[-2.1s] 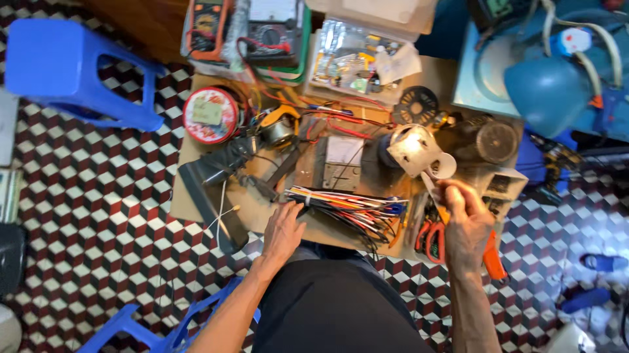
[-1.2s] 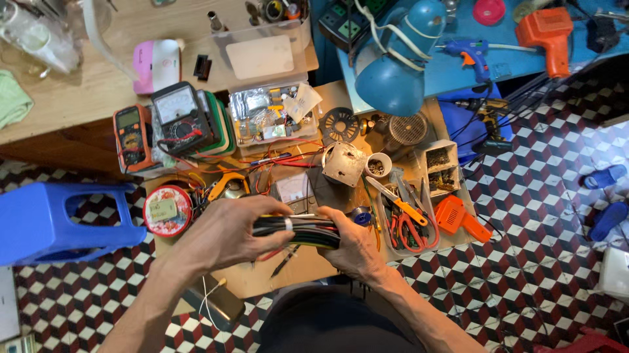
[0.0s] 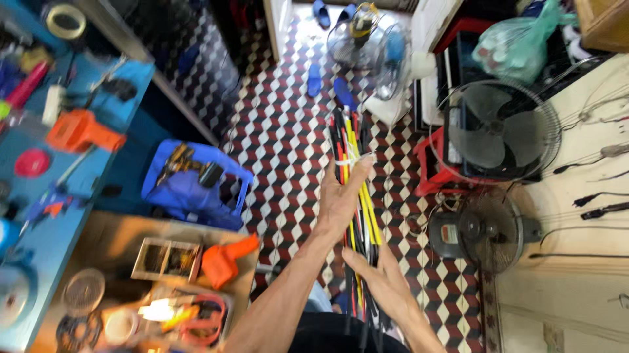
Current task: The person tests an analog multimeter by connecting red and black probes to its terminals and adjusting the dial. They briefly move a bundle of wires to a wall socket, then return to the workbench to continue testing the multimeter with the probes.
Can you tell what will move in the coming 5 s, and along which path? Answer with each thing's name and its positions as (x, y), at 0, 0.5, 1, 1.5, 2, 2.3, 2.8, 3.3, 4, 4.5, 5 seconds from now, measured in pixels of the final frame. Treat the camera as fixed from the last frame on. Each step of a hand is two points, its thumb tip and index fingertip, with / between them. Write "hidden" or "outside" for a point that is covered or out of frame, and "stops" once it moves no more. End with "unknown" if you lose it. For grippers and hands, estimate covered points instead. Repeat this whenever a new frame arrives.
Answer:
bundle of coloured wire sleeves: (358, 206) (450, 50) (539, 10) outside outside outside outside outside hidden hidden hidden
left hand: (366, 164)/(363, 161) (457, 27)/(462, 25) outside outside outside outside outside outside outside outside outside
right hand: (349, 251)/(357, 225) (434, 86)/(421, 101) (500, 56)/(478, 73) (606, 2)/outside outside outside outside outside unknown

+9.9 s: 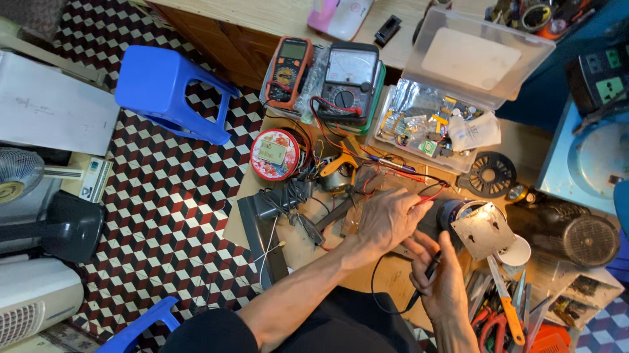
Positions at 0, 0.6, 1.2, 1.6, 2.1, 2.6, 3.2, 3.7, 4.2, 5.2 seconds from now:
black analog multimeter with rounded case: (348, 82) (348, 82) (348, 82) (348, 82) (348, 82) (346, 74) (292, 95) (292, 123) (321, 99) (354, 72)
black analog multimeter with square case: hidden hidden hidden hidden hidden hidden (355, 80) (355, 82) (410, 86) (411, 145)
red and black test leads with long black probe: (429, 257) (499, 166) (482, 107) (418, 103) (407, 106) stops
red and black test probes with leads: hidden hidden hidden hidden hidden hidden (346, 107) (346, 107) (388, 125) (460, 170)
left hand: (425, 206)/(416, 207) (367, 213)/(363, 185) (317, 234)/(312, 221) (304, 216)/(298, 206) (323, 139)/(305, 118) (369, 95)/(324, 52) (308, 98)/(264, 82) (310, 126)/(266, 107) (342, 112)/(293, 78) (405, 146)/(400, 133)
right hand: (447, 234)/(413, 233) (552, 163)/(549, 141) (510, 89)/(504, 84) (445, 106)/(439, 96) (419, 188)/(430, 170) (402, 249)/(408, 237) (360, 96)/(383, 84) (363, 102)/(367, 112) (423, 114)/(434, 106) (469, 137)/(464, 127)

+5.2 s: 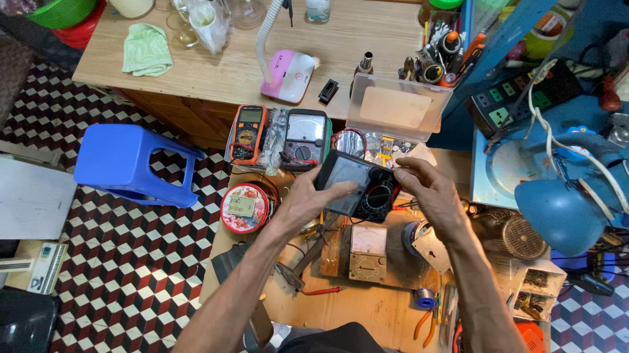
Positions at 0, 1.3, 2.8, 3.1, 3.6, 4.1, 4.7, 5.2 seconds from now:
black analog multimeter with square case: (358, 186) (317, 184) (321, 147) (367, 127) (249, 122) (279, 123) (273, 160) (273, 160)
red and black test probes with leads: (398, 201) (361, 212) (358, 200) (360, 198) (354, 118) (329, 122) (444, 187) (385, 350)
left hand: (352, 189)/(348, 178) (310, 191)/(305, 186) (317, 152)/(308, 147) (361, 122)/(339, 116) (231, 128)/(229, 135) (266, 134)/(267, 137) (367, 154)/(362, 154) (350, 306)/(360, 305)
right hand: (400, 174)/(396, 166) (402, 191)/(393, 189) (382, 213)/(378, 226) (381, 216)/(374, 222) (410, 88)/(404, 102) (423, 66)/(414, 88) outside/(603, 238) outside

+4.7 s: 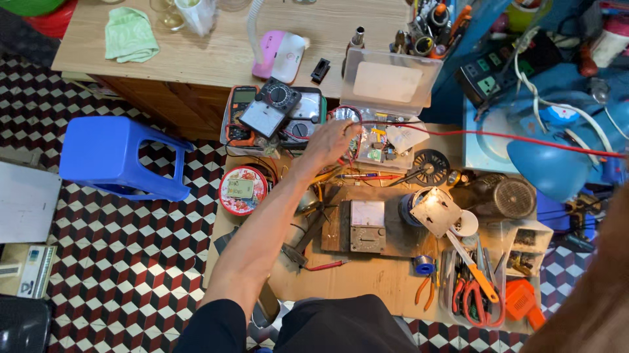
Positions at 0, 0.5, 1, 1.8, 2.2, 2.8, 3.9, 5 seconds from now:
red and black test probes with leads: (442, 131) (390, 298) (355, 300) (363, 297) (365, 294) (353, 278) (357, 287) (353, 286)
left hand: (363, 124)/(358, 126) (355, 267)/(364, 266) (347, 260)/(335, 239) (358, 257)/(346, 234) (358, 255)/(348, 232) (360, 278)/(357, 263) (351, 252)/(348, 248) (349, 253)/(345, 252)
right hand: outside/(579, 131) (541, 307)/(528, 303) (388, 260)/(392, 267) (384, 251)/(388, 254) (381, 247)/(392, 257) (363, 262)/(351, 266) (404, 260)/(391, 262) (383, 253)/(377, 253)

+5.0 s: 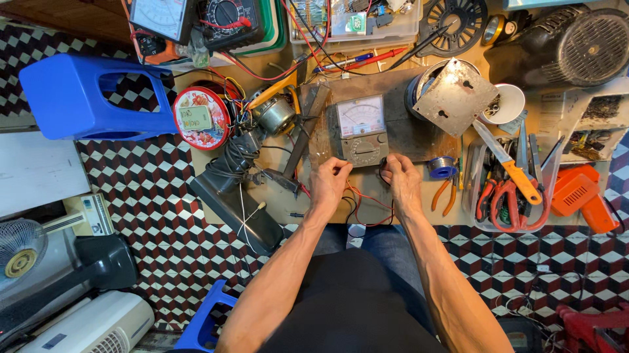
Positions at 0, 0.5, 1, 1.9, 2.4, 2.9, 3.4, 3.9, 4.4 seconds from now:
red and black test probes with leads: (359, 201) (360, 200) (367, 204) (437, 244) (379, 198) (359, 220) (391, 227) (374, 212) (372, 211)
left hand: (350, 166)/(346, 165) (354, 162)/(348, 162) (398, 211)/(395, 217) (361, 195)/(371, 204) (384, 203)/(392, 213) (350, 198)/(366, 201) (382, 219)/(393, 215) (369, 211)/(368, 201) (369, 212)/(363, 209)
right hand: (392, 157)/(387, 157) (390, 153)/(388, 154) (393, 232)/(397, 215) (619, 265)/(587, 239) (378, 219)/(382, 218) (377, 220)/(379, 208) (428, 203)/(413, 193) (382, 210)/(376, 193) (381, 208)/(370, 195)

